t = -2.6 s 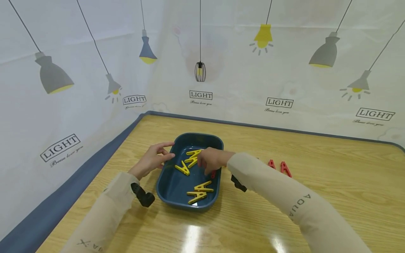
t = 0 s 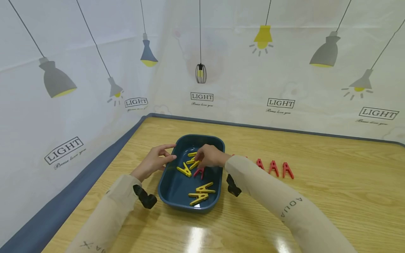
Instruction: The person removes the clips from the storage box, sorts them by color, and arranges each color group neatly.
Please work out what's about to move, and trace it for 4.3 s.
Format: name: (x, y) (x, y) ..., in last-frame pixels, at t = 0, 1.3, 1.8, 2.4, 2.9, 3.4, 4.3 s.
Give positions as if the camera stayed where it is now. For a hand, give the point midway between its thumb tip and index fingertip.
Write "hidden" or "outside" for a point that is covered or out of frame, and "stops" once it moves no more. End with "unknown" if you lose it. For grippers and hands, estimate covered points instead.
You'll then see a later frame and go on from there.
red clip: (200, 172) (194, 176) (194, 177) (192, 179) (195, 175) (207, 164) (261, 167)
right hand: (197, 162) (193, 170) (191, 171) (190, 171) (193, 165) (205, 155) (258, 155)

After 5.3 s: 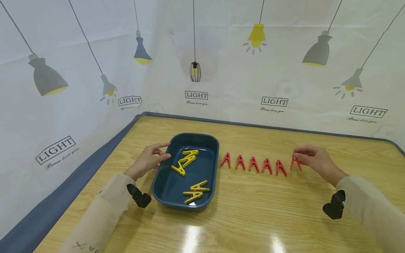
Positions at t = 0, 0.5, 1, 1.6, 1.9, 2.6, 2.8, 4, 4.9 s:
right hand: (291, 151) (289, 156) (288, 158) (289, 160) (290, 162) (292, 162) (295, 158) (221, 152) (180, 149)

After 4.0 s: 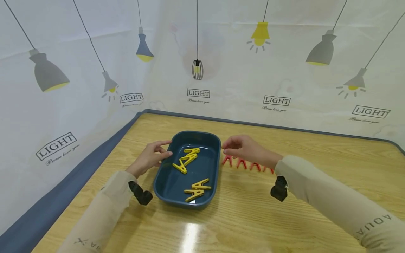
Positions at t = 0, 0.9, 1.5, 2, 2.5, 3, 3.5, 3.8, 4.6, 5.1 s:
yellow clip: (180, 167) (180, 167) (180, 167) (179, 168) (179, 168) (177, 171) (176, 174) (179, 173) (202, 164) (227, 163)
right hand: (223, 150) (182, 147) (178, 152) (181, 161) (181, 166) (181, 169) (180, 172) (182, 170) (205, 161) (229, 160)

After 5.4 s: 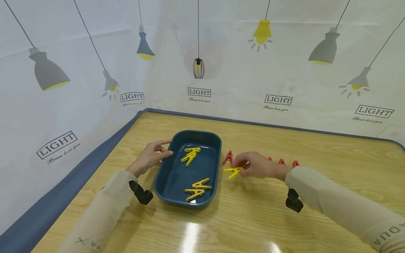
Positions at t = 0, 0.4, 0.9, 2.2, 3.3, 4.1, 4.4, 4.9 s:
yellow clip: (233, 172) (231, 177) (228, 180) (226, 181) (224, 179) (228, 180) (228, 180) (225, 180)
right hand: (235, 169) (231, 175) (229, 175) (229, 175) (226, 174) (228, 175) (228, 176) (224, 175)

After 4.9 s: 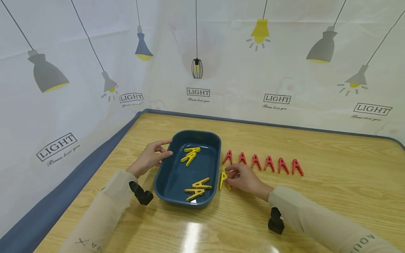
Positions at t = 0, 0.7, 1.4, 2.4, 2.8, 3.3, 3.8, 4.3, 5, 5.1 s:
yellow clip: (201, 185) (201, 185) (201, 185) (201, 185) (201, 185) (201, 185) (200, 184) (195, 184) (194, 177) (194, 175)
right hand: (224, 174) (227, 175) (231, 167) (195, 165) (190, 171) (191, 180) (194, 182) (189, 179) (187, 170) (188, 169)

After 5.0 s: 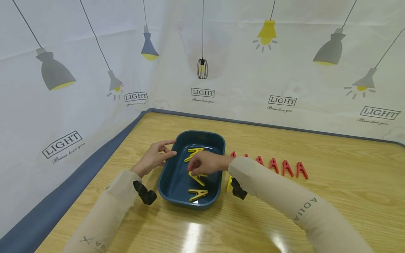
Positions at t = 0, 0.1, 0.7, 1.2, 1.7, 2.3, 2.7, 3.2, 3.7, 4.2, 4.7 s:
yellow clip: (197, 177) (198, 176) (222, 165) (243, 167) (248, 177) (246, 181) (246, 182) stops
right hand: (191, 171) (192, 169) (216, 158) (239, 159) (246, 168) (245, 171) (245, 172) (245, 175) (245, 177) (247, 170) (234, 161)

